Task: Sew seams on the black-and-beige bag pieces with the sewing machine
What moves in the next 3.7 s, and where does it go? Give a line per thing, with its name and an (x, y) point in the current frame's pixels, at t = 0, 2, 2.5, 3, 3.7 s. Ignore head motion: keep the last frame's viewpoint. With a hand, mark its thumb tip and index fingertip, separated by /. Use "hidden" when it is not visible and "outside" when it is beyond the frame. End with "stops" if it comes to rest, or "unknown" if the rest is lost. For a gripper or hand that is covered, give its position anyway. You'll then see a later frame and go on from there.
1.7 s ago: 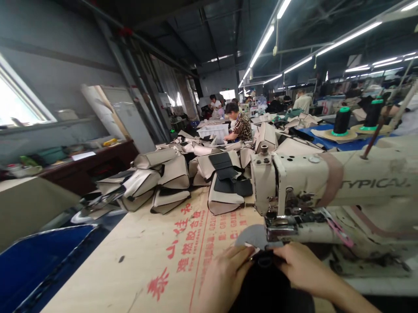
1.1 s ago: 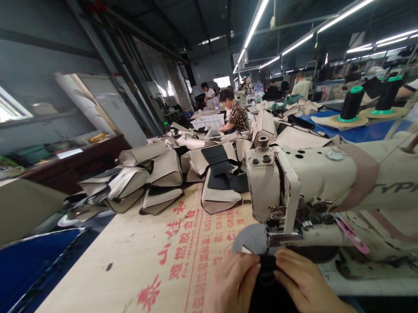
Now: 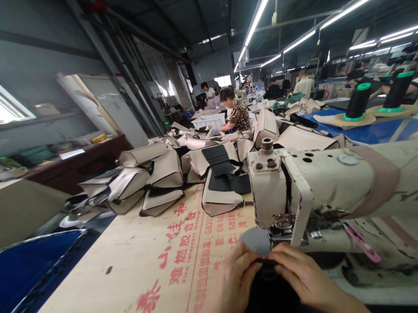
black-and-beige bag piece: (268, 290) (228, 266) (228, 283) (234, 287) (233, 279)
right hand: (277, 270)/(265, 265) (277, 240)/(262, 245) (279, 241)/(268, 246) (277, 242)/(264, 243) (279, 241)/(265, 245)

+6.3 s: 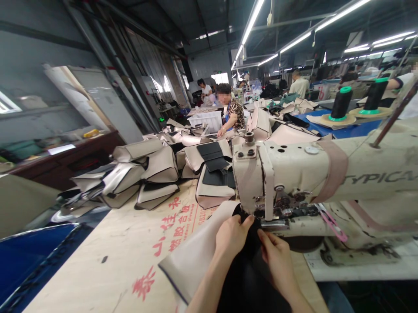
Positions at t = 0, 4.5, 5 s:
black-and-beige bag piece: (225, 264) (228, 272) (224, 283)
pink thread snips: (333, 224) (333, 224) (326, 217)
left hand: (250, 217)/(244, 232) (219, 268)/(233, 252) (217, 274)/(224, 264)

